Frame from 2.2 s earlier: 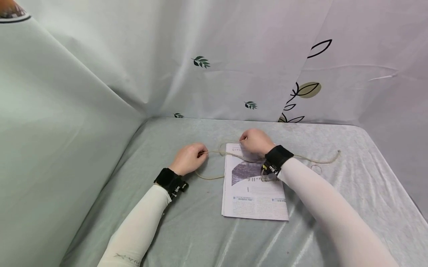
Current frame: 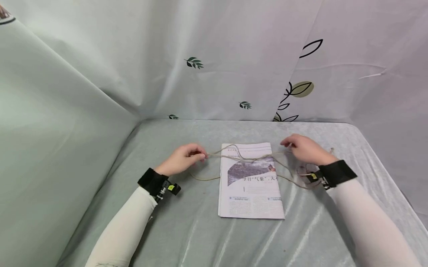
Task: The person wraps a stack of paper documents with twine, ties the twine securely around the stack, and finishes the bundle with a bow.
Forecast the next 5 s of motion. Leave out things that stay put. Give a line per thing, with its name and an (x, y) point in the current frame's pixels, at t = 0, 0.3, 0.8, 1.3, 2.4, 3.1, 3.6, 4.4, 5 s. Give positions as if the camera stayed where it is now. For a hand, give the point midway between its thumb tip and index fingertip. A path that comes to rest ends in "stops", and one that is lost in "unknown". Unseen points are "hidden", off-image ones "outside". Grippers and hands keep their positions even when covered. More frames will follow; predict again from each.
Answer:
left hand: (202, 158) (188, 152) (153, 156) unknown
right hand: (283, 146) (299, 157) (324, 159) (324, 156) (313, 164) (336, 165) (307, 162) (317, 168) (313, 167)

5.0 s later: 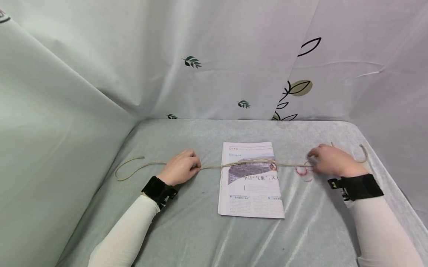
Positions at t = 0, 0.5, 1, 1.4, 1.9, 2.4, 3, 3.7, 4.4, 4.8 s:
stack of folded newspapers: (250, 179) (250, 179) (250, 179) (250, 179) (250, 179) (251, 180) (250, 177) (244, 174) (248, 173) (248, 171)
left hand: (195, 171) (194, 171) (191, 171) (191, 169) (193, 185) (219, 210) (208, 200) (193, 176) (202, 176) (208, 166)
right hand: (311, 166) (298, 172) (299, 174) (298, 172) (297, 162) (282, 149) (278, 150) (283, 164) (284, 167) (286, 171)

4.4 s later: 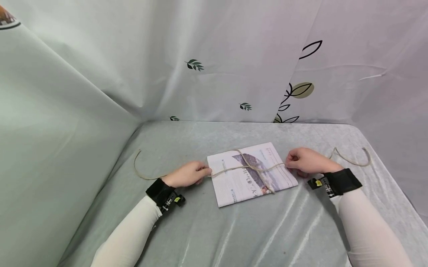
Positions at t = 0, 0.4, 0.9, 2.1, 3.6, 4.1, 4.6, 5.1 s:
left hand: (205, 178) (210, 167) (209, 164) (203, 169) (211, 166) (212, 172) (208, 172) (207, 167)

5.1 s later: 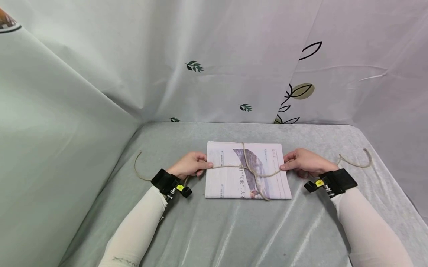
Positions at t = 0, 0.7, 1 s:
stack of folded newspapers: (246, 170) (247, 147) (252, 146)
length of tan twine: (251, 171) (250, 148) (249, 146)
left hand: (207, 168) (207, 149) (207, 146)
right hand: (280, 170) (283, 147) (287, 140)

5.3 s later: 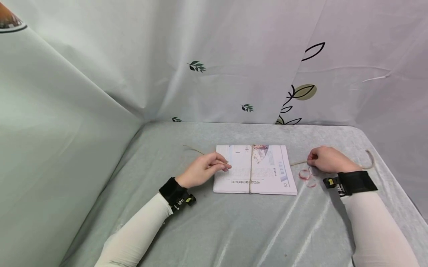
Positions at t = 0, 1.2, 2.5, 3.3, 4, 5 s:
length of tan twine: (251, 168) (251, 168) (252, 163) (252, 159) (252, 165) (252, 165)
left hand: (222, 167) (200, 159) (230, 171) (229, 164) stops
right hand: (309, 164) (298, 165) (269, 160) (303, 133) (339, 134) (343, 159)

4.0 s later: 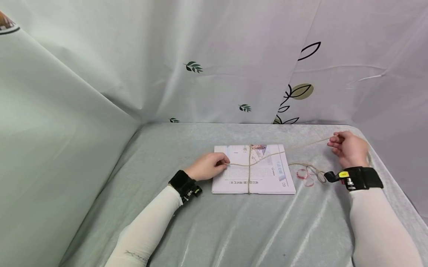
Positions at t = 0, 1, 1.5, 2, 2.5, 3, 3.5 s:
left hand: (225, 167) (226, 167) (226, 166) (226, 166) (226, 165) (227, 153) unknown
right hand: (336, 133) (341, 158) unknown

